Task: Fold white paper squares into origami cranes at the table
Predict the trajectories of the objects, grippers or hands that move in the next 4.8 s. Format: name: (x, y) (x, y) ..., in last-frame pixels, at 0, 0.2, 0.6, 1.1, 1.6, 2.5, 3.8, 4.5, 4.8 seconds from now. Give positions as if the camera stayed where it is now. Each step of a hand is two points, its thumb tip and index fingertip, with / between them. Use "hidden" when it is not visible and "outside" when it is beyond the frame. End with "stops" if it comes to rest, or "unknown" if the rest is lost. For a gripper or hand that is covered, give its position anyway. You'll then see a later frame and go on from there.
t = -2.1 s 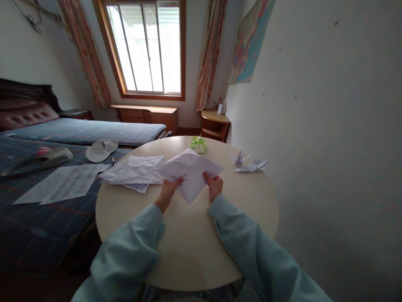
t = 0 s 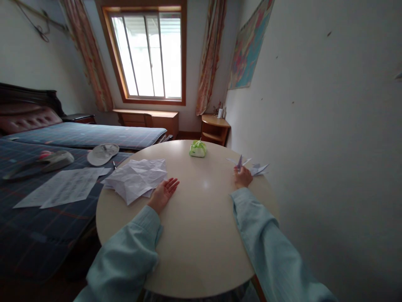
white origami crane paper: (239, 165) (239, 165) (223, 162) (190, 177) (193, 179) (193, 184) (194, 188) stops
left hand: (169, 182)/(172, 179) (170, 183)/(172, 179) (173, 181)/(176, 179) (184, 182)/(186, 176) (190, 188)/(188, 177) (191, 187)/(192, 181) (188, 183)/(191, 184) (187, 183)/(188, 183) (188, 184)/(187, 181)
right hand: (236, 167)/(240, 167) (236, 167)/(240, 165) (229, 166)/(227, 163) (198, 177)/(195, 178) (197, 179)/(193, 177) (194, 182)/(195, 186) (194, 182)/(195, 186) (192, 185)/(194, 187) (190, 186)/(193, 189)

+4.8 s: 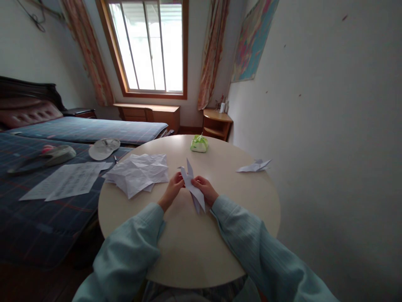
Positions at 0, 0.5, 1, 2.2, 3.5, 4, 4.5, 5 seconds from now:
white origami crane paper: (193, 185) (191, 188) (190, 188) (192, 179) (192, 179) (192, 180) (189, 178) (190, 177)
left hand: (189, 178)/(188, 175) (182, 173)/(182, 175) (180, 171)/(180, 174) (190, 179)/(190, 179) (188, 177)/(186, 177) (188, 178)/(188, 177) (183, 174)/(181, 174) (182, 175)/(178, 175)
right hand: (191, 181)/(194, 184) (190, 183)/(192, 186) (189, 185)/(191, 188) (196, 176)/(195, 180) (192, 181)/(196, 175) (195, 178)/(198, 176) (197, 176)/(198, 177) (199, 176)/(200, 176)

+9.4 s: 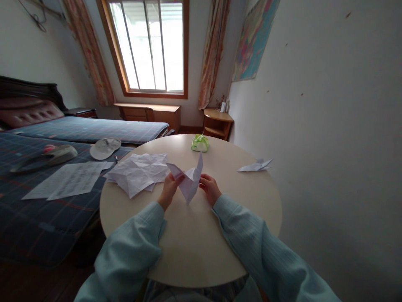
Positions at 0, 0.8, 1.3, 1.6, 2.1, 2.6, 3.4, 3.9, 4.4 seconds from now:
white origami crane paper: (189, 181) (186, 177) (186, 176) (187, 172) (190, 172) (192, 171) (189, 172) (188, 175) (194, 173)
left hand: (186, 177)/(184, 174) (183, 173)/(180, 170) (184, 174)/(182, 172) (187, 176)/(184, 173) (188, 178)/(186, 174) (186, 178)/(187, 174) (187, 176)/(187, 176) (181, 174)/(169, 166) (193, 183)/(192, 169)
right hand: (197, 179)/(197, 178) (195, 179)/(197, 174) (196, 178)/(198, 172) (200, 174)/(201, 172) (201, 172)/(200, 172) (203, 171)/(202, 172) (203, 171)/(205, 173) (203, 175)/(207, 171) (205, 175)/(208, 172)

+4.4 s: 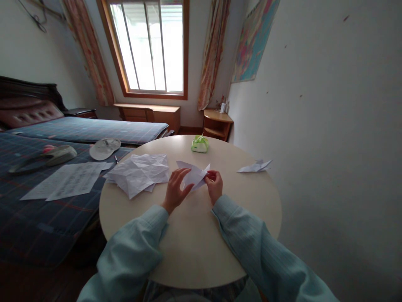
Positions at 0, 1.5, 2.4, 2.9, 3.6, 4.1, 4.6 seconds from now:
left hand: (193, 184)/(192, 170) (187, 178)/(190, 180) (185, 177)/(188, 172) (189, 182)/(188, 171) (186, 181)/(187, 171) (183, 179)/(185, 173) (181, 176)/(184, 172)
right hand: (205, 176)/(208, 173) (201, 176)/(205, 174) (200, 177)/(201, 174) stops

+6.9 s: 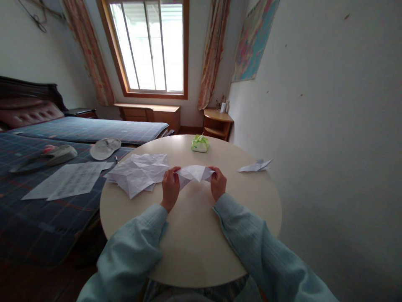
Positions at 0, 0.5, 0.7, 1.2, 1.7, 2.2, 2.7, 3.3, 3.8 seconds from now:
white origami crane paper: (195, 174) (204, 170) (204, 177) (201, 180) (198, 172) (195, 171) (194, 172) (193, 170) (193, 169)
left hand: (175, 174)/(179, 169) (191, 180)/(179, 162) (195, 184)/(188, 165) (194, 191)/(191, 172) (186, 181)/(184, 175) (182, 174)/(182, 181) (178, 171)/(180, 179) (189, 180)/(185, 176) (182, 175)/(178, 178)
right hand: (214, 174)/(208, 168) (213, 174)/(210, 171) (208, 174)/(206, 174) (209, 175)/(206, 172) (208, 174)/(205, 170) (210, 173)/(207, 169) (209, 175)/(207, 173) stops

